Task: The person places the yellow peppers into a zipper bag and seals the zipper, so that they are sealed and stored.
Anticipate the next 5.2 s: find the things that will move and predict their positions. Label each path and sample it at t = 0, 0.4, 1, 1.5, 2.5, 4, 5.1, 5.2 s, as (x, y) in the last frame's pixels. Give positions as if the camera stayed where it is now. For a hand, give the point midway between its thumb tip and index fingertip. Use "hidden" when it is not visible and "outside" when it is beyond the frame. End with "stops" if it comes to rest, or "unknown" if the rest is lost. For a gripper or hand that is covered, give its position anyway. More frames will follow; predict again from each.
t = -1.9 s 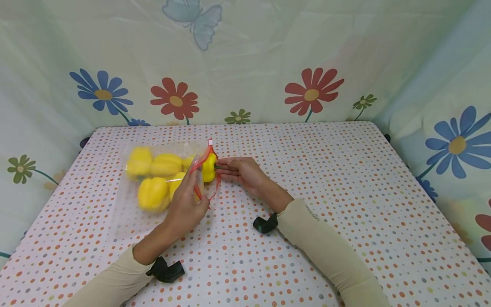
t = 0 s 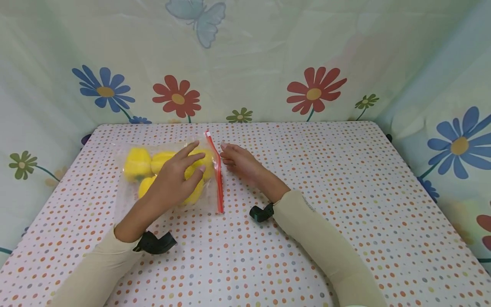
clear zipper bag with red seal: (167, 181) (172, 177) (175, 176) (180, 181) (182, 180) stops
left hand: (216, 161) (212, 136) (212, 134) (221, 132) (224, 133) (225, 130) stops
right hand: (233, 146) (226, 142) (218, 144) (223, 149) (230, 139) (231, 144) (233, 158) (234, 160)

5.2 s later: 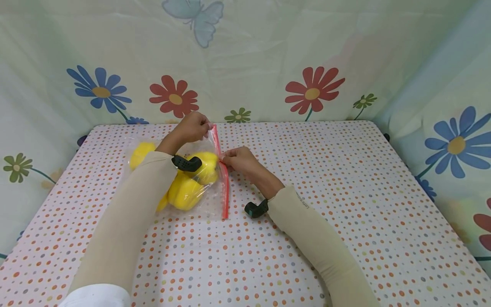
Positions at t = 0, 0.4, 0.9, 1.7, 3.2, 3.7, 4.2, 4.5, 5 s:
left hand: (222, 129) (223, 130) (223, 130) (221, 126) (223, 127) (221, 126) (217, 117) (216, 120) (220, 121)
right hand: (232, 160) (233, 164) (233, 169) (232, 166) (236, 175) (235, 180) (235, 196) (238, 203) (240, 209)

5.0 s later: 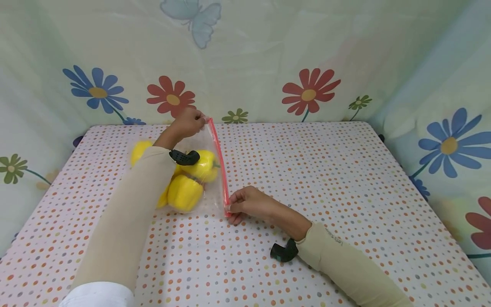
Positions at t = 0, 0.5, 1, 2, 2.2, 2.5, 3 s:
clear zipper bag with red seal: (183, 173) (183, 174) (184, 175) (190, 175) (198, 174) (213, 171) hidden
yellow bell pepper: (202, 165) (202, 165) (202, 165) (216, 168) (225, 168) (243, 166) hidden
left hand: (218, 122) (219, 122) (222, 125) (200, 130) (196, 130) (191, 129) unknown
right hand: (237, 210) (236, 177) (231, 160) (247, 166) (256, 165) (273, 163) unknown

